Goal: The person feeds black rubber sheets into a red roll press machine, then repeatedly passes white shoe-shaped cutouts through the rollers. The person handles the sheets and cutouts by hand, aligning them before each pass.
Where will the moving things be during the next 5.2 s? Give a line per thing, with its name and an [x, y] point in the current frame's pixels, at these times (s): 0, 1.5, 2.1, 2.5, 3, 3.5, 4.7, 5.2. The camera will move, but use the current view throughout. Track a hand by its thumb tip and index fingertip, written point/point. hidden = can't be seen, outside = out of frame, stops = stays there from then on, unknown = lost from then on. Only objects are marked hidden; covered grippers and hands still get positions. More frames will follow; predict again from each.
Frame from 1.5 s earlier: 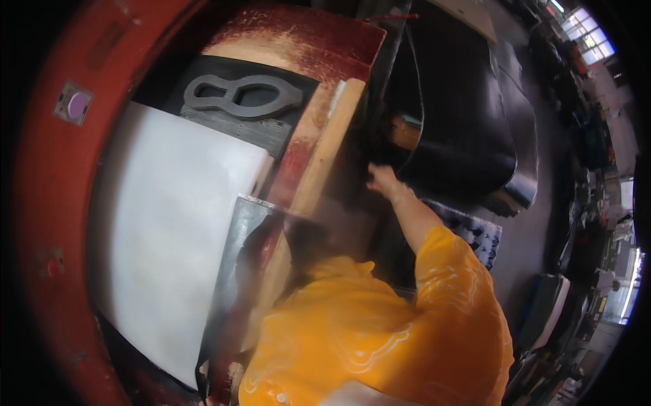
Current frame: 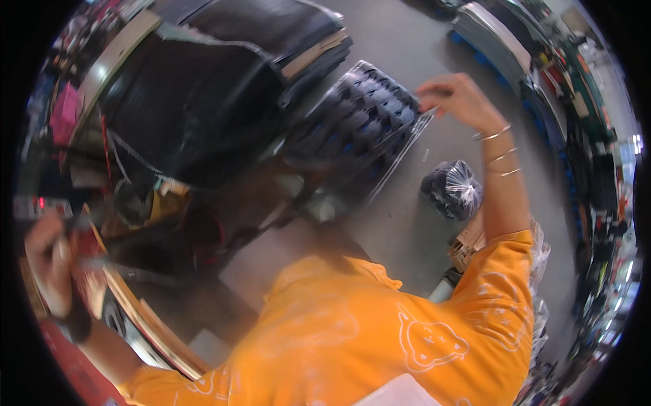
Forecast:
black rubber sheet with sole-shaped holes: [254, 198] [349, 146] [361, 109] [369, 113] [369, 107] [349, 124] stops
left hand: [62, 237]/[63, 222] [271, 174]/[281, 163] [283, 38]/[287, 26] stops
right hand: [428, 100]/[418, 93] [348, 224]/[351, 211] [361, 117]/[361, 116] [356, 85]/[367, 88] [353, 82]/[363, 82] [333, 200]/[338, 200] [310, 125]/[312, 124] [246, 62]/[256, 50]

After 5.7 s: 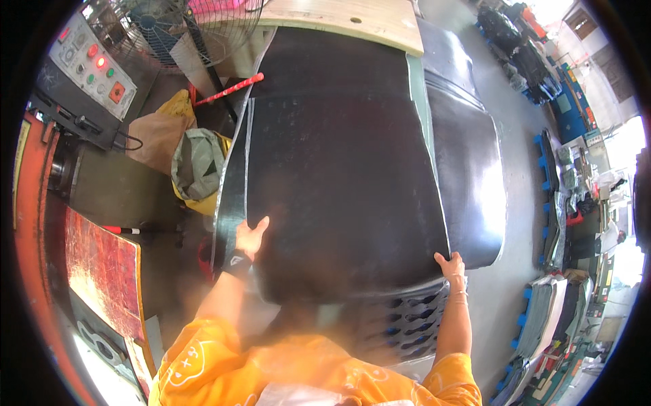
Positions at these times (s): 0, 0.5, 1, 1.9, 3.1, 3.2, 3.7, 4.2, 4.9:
glossy black rubber sheet: [341, 198] [338, 185] [337, 175] [332, 133] [300, 167] [302, 163] [333, 191] [326, 172] [325, 160]
left hand: [263, 219]/[253, 213] [262, 128]/[245, 107] [290, 180]/[278, 158] [405, 178]/[392, 186] [223, 151]/[211, 157] [235, 159]/[230, 154] [392, 304]/[398, 294] [285, 190]/[295, 146] [280, 162]/[306, 142]
right hand: [435, 255]/[450, 256] [434, 214]/[446, 216] [409, 229]/[420, 232] [417, 159]/[419, 147] [349, 193]/[360, 157] [356, 186]/[371, 155] [321, 240]/[325, 192] [350, 247]/[363, 226] [313, 199]/[309, 203]

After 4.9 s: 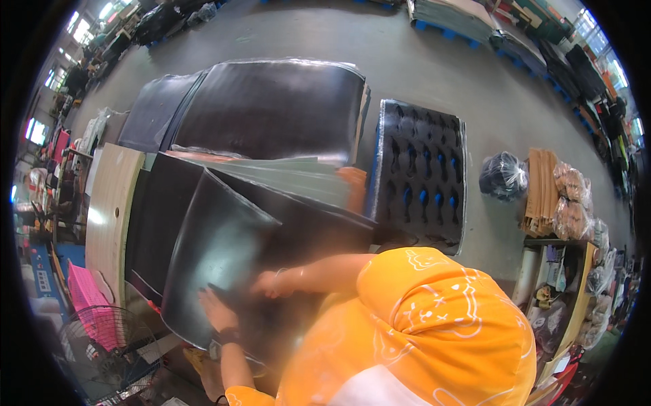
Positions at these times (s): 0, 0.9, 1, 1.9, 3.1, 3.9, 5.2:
glossy black rubber sheet: [229, 259] [230, 258] [230, 259] [284, 249] [598, 239] outside outside
left hand: [223, 307]/[205, 287] [227, 310]/[218, 291] [226, 309]/[220, 293] [193, 321]/[190, 313] [505, 329]/[500, 313] outside outside
right hand: [248, 291]/[256, 289] [248, 301]/[260, 305] [245, 302]/[258, 307] [355, 303]/[374, 303] [563, 119]/[551, 108] unknown

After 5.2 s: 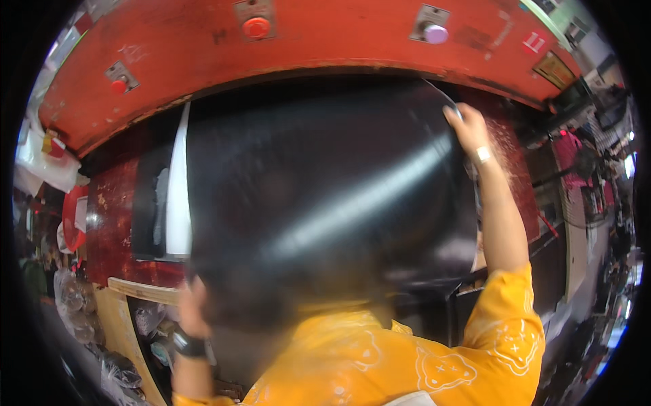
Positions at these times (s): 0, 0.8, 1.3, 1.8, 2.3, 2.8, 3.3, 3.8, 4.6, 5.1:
glossy black rubber sheet: [325, 193] [329, 166] [297, 163] stops
gray sole-shaped cutting die: hidden [462, 164] [351, 179] [212, 165] [213, 159] [208, 117] [208, 117] [208, 117] [224, 142] [268, 134]
red sliding press table with wooden handle: [163, 274] [163, 274] [163, 274] [163, 274] [163, 274] [217, 212] [231, 152] [236, 154] [238, 245] [238, 245]
left hand: [200, 281]/[208, 274] [327, 160]/[319, 130] [240, 236]/[227, 207] [216, 246]/[211, 233] [212, 242]/[206, 228] [236, 242]/[234, 232] [236, 172]/[233, 175] [236, 167]/[232, 170] [238, 223]/[210, 183] [235, 221]/[216, 185]
right hand: [444, 111]/[450, 110] [461, 196]/[466, 164] [372, 201]/[365, 148] [215, 204]/[210, 173] [213, 202]/[212, 169] [381, 69]/[417, 56] [415, 62]/[440, 57] [292, 181]/[292, 159] [225, 187]/[223, 145] [262, 182]/[255, 144]

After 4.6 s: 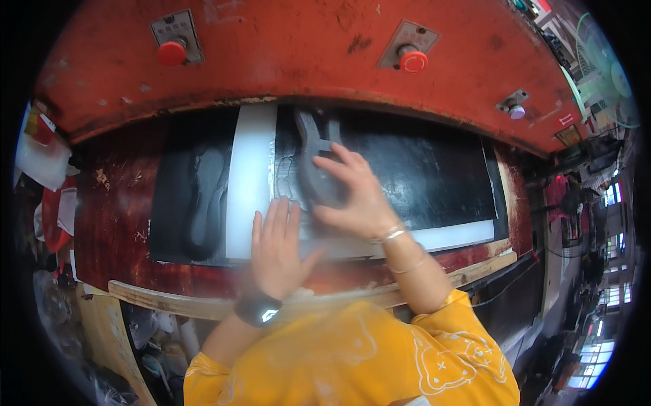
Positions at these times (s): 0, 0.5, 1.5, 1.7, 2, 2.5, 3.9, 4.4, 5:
gray sole-shaped cutting die: [322, 157] [361, 156] [353, 126] [352, 121] [352, 121] [350, 150] [398, 121] [398, 121] [389, 143]
red sliding press table with wooden handle: [331, 274] [331, 274] [363, 174] [366, 173] [355, 184] [367, 269] [376, 174] [388, 178] [398, 247]
left hand: [320, 249]/[291, 201] [316, 246]/[298, 204] [349, 187]/[345, 188] [347, 187]/[343, 187] [344, 197]/[340, 196] [344, 234]/[326, 185] [370, 192]/[364, 193] [367, 188]/[362, 192] [383, 239]/[380, 220]
right hand: [319, 211]/[319, 160] [350, 206]/[349, 164] [418, 191]/[417, 175] [408, 204]/[408, 185] [405, 213]/[404, 195] [345, 191]/[351, 144] [485, 127]/[503, 120] [416, 208]/[416, 189] [386, 173]/[402, 132]

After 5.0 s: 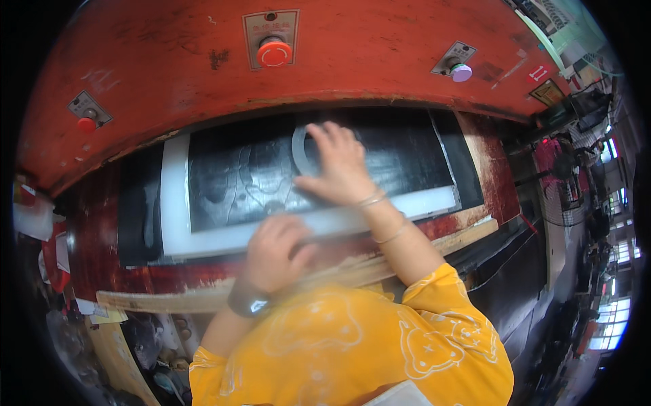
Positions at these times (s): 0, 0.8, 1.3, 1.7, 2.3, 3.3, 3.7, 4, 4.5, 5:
gray sole-shaped cutting die: [315, 142] [365, 147] [351, 129] [351, 129] [351, 129] [420, 163] [432, 209] [430, 199] [428, 184] [425, 169]
red sliding press table with wooden handle: [315, 259] [315, 259] [318, 183] [320, 174] [328, 216] [345, 278] [356, 282] [356, 281] [362, 275] [370, 275]
left hand: [310, 250]/[303, 230] [300, 258]/[298, 236] [307, 207]/[304, 204] [307, 194]/[304, 190] [316, 238]/[313, 235] [319, 286]/[322, 260] [335, 308]/[337, 301] [332, 304]/[332, 298] [329, 304]/[330, 296] [337, 292]/[335, 283]
right hand: [306, 178]/[316, 130] [371, 158]/[384, 122] [446, 63]/[483, 60] [367, 194]/[367, 183] [378, 185]/[381, 165] [429, 167]/[445, 139] [491, 127]/[529, 121] [434, 246]/[442, 234] [404, 286]/[411, 265] [401, 199]/[422, 161]

